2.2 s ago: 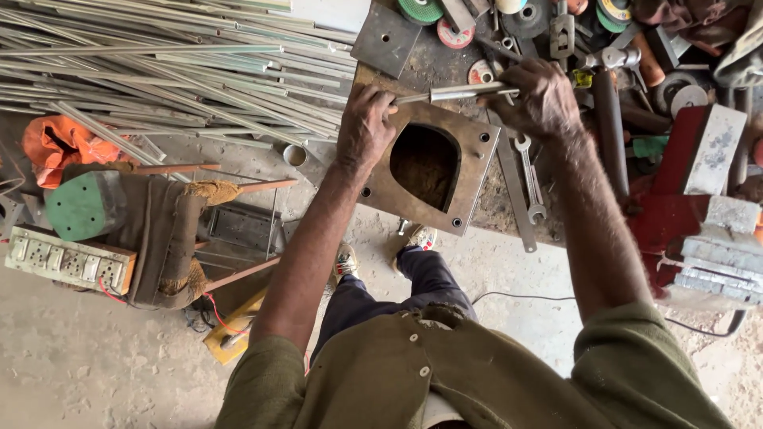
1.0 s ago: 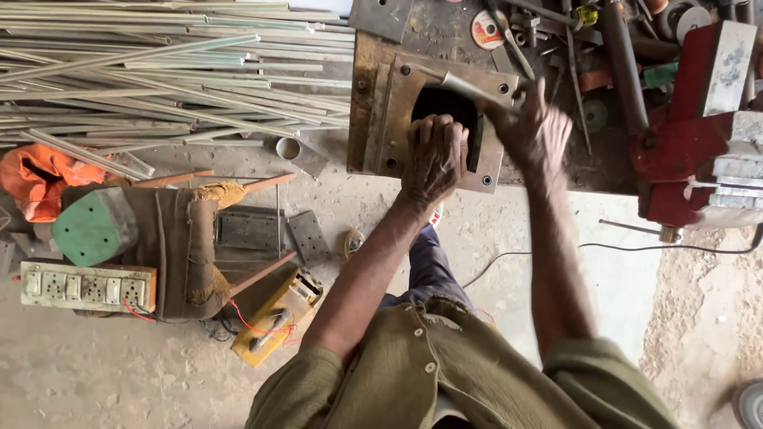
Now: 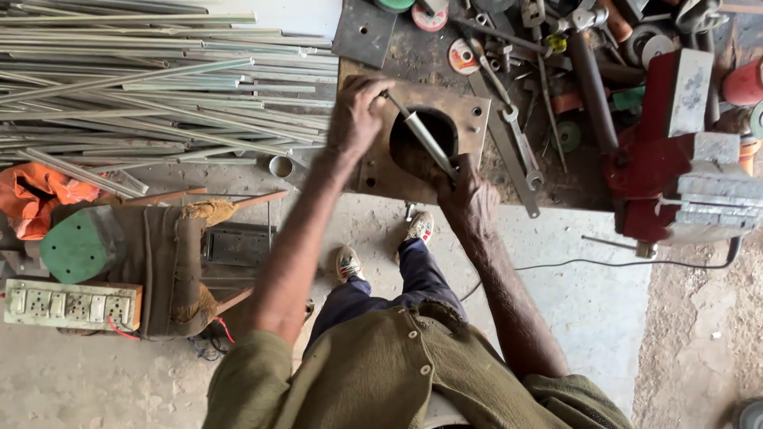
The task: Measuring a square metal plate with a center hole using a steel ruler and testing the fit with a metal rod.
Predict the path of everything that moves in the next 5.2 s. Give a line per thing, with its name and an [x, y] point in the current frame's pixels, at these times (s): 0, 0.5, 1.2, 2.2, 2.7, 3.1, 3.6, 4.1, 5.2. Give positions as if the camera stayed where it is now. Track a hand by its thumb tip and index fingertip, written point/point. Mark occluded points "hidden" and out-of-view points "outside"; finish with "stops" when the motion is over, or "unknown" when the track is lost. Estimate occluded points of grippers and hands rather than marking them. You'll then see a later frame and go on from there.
hex key with metal pipe handle: [427, 141] [443, 106] [430, 43] [448, 65] [446, 67] [451, 71] [465, 90] [464, 106] [448, 140]
square metal plate with center hole: [423, 143] [423, 143] [423, 143] [423, 143] [426, 133] [427, 136] [428, 147] [427, 162] [425, 159]
left hand: [379, 94]/[388, 78] [377, 74]/[391, 65] [381, 77]/[383, 71] [377, 94]/[381, 81] [447, 143]/[437, 143] [439, 144]/[423, 167] [467, 183]/[450, 181] [478, 215]/[467, 223] [472, 241]/[454, 244]
right hand: [441, 173]/[457, 165] [464, 130]/[470, 109] [456, 33]/[449, 21] [477, 65]/[485, 53] [463, 73]/[485, 55] [470, 81]/[496, 68] [480, 102]/[505, 92] [475, 117]/[503, 112] [467, 171]/[489, 164]

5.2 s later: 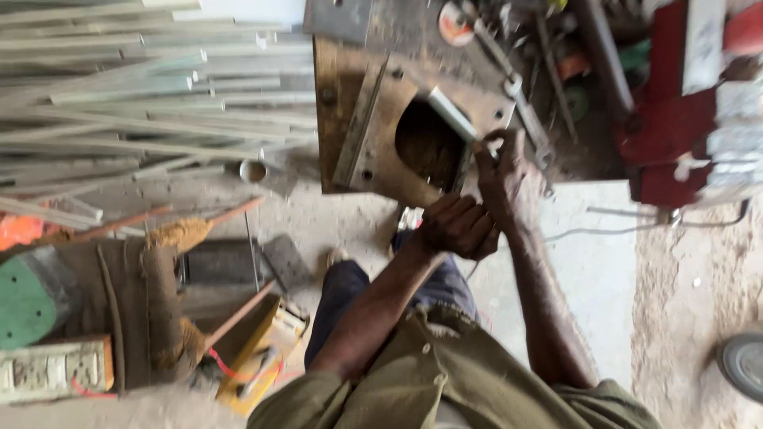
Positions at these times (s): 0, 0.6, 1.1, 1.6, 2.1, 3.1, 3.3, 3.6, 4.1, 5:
hex key with metal pipe handle: [453, 117] [465, 95] [458, 74] [466, 65] [458, 24] [454, 7] outside outside [404, 7] [429, 19]
square metal plate with center hole: [432, 141] [451, 118] [463, 93] [463, 93] [463, 93] [463, 93] [463, 93] [438, 97] [414, 102] [417, 87]
left hand: [498, 226]/[476, 230] [542, 179]/[519, 190] [447, 105]/[434, 101] [387, 59]/[403, 43] [397, 54]/[398, 46] [400, 62]/[406, 46] [408, 65]/[404, 42] [502, 121]/[480, 89] [481, 100]/[474, 127] [482, 108]/[481, 137]
right hand: [478, 148]/[500, 139] [484, 114]/[504, 99] [480, 95]/[497, 80] [492, 85]/[511, 69] [494, 25]/outside outside outside outside [418, 7]/outside [436, 30]/[478, 7]

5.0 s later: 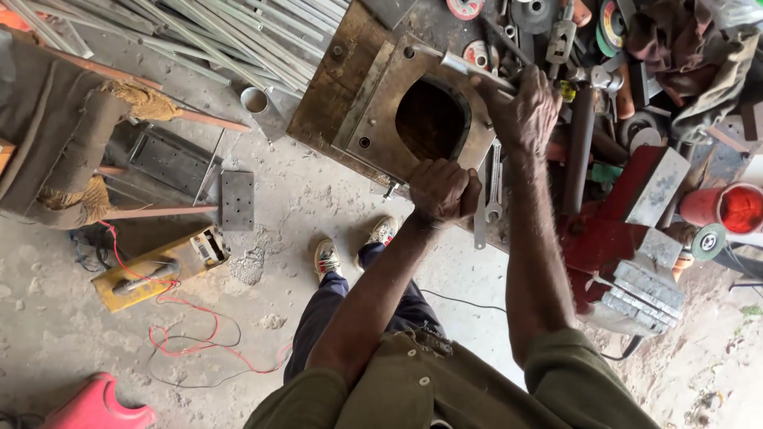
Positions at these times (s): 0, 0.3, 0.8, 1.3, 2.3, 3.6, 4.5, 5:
hex key with metal pipe handle: [470, 70] [471, 78] [464, 79] [457, 75] [527, 199] [523, 244] [507, 249] [480, 254]
square metal plate with center hole: [430, 119] [432, 115] [426, 114] [411, 125] [411, 125] [431, 128] [447, 125] [459, 130]
left hand: [470, 167]/[456, 189] [474, 166]/[458, 188] [471, 157]/[458, 173] [399, 56]/[411, 40] [477, 194]/[481, 190] [484, 232]/[505, 168] [482, 222]/[494, 152] [484, 219]/[506, 142]
right hand: [470, 82]/[513, 86] [483, 102]/[508, 104] [485, 110]/[504, 104] [479, 97]/[498, 88] [552, 209]/[560, 200] [530, 268]/[537, 257] [497, 258]/[509, 283] [457, 279]/[451, 301]

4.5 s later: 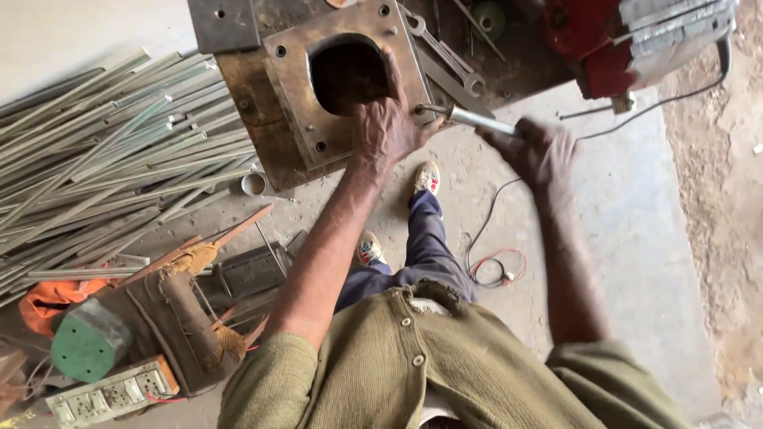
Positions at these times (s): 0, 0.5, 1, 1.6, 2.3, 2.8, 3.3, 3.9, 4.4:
hex key with metal pipe handle: [480, 122] [463, 149] [457, 177] [395, 172] [380, 158] [384, 155] [451, 112] [437, 150] [433, 162]
square metal plate with center hole: [349, 80] [352, 76] [348, 102] [355, 91] [348, 65] stops
left hand: [440, 122]/[385, 64] [433, 122]/[377, 50] [314, 71]/[259, 33] [315, 71]/[275, 44] [406, 105]/[428, 92] [404, 88]/[414, 91] [397, 90]/[407, 91] [401, 94]/[415, 93] [398, 96]/[415, 98]
right hand: [479, 138]/[512, 145] [461, 188]/[480, 207] [454, 201]/[474, 220] [375, 179]/[366, 199] [347, 179]/[342, 185] [361, 183]/[357, 183] [474, 135]/[471, 123] [443, 192]/[455, 173] [437, 201]/[434, 195]

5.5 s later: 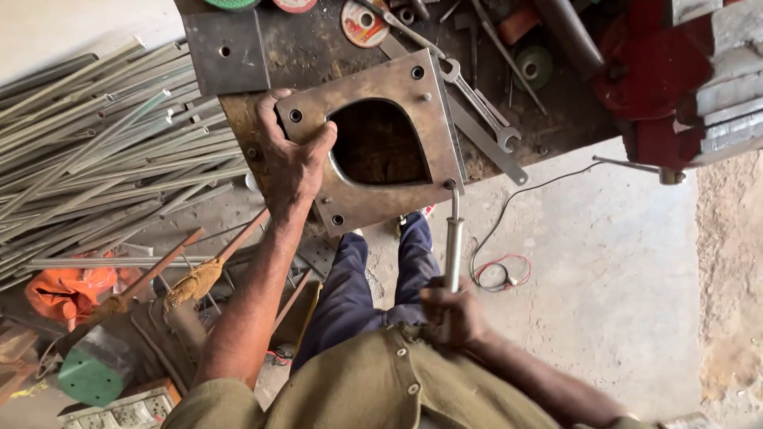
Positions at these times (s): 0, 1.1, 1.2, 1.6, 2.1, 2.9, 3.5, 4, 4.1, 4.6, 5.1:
hex key with metal pipe handle: [453, 256] [394, 237] [393, 234] [388, 240] [489, 196] [500, 194] [501, 208] [499, 213] [499, 212] [450, 238] [411, 233]
square metal plate with center hole: [374, 143] [384, 159] [384, 159] [384, 159] [384, 159] [384, 159] [375, 164] [361, 154] [361, 150] [363, 147] [370, 151]
left hand: [329, 127]/[289, 94] [435, 174]/[460, 171] [434, 180]/[455, 183] [425, 167]/[447, 180] [431, 166]/[439, 164] [425, 176]/[439, 176] [396, 232]/[376, 179] [390, 226]/[366, 187] [390, 225]/[367, 186] [396, 220]/[371, 184] [396, 225]/[372, 190]
right hand: [424, 293]/[440, 305] [345, 262]/[340, 265] [345, 268]/[338, 267] [345, 273]/[340, 271] [505, 222]/[509, 209] [521, 211]/[527, 194] [523, 233]/[526, 215] [517, 241]/[537, 246] [514, 242]/[540, 248] [443, 274]/[448, 279] [389, 238]/[373, 264]

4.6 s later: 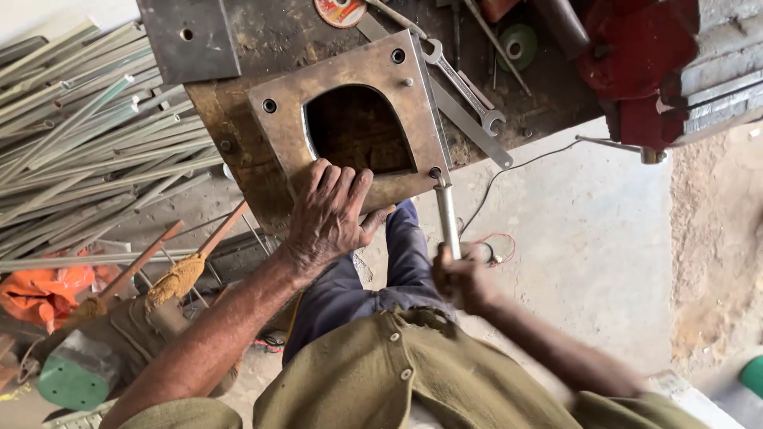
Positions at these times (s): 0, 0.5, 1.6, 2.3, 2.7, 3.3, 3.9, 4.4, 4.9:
hex key with metal pipe handle: [449, 224] [409, 224] [396, 227] [483, 154] [463, 224] [450, 218] [437, 230] [437, 241] [389, 243]
square metal plate with center hole: [354, 132] [362, 136] [342, 119] [342, 119] [342, 119] [342, 119] [335, 134] [342, 141] [355, 145]
left hand: [393, 211]/[364, 173] [394, 217]/[366, 180] [420, 154]/[427, 158] [420, 140]/[422, 141] [410, 154]/[430, 155] [404, 151]/[428, 150] [349, 220]/[345, 166] [362, 217]/[353, 179] [378, 220]/[367, 180]
right hand: [443, 263]/[448, 268] [386, 230]/[370, 258] [369, 252]/[367, 254] [505, 177]/[509, 153] [457, 250]/[472, 233] [442, 247]/[454, 243] [425, 278]/[440, 302] [417, 277]/[434, 289] [338, 269]/[345, 283]

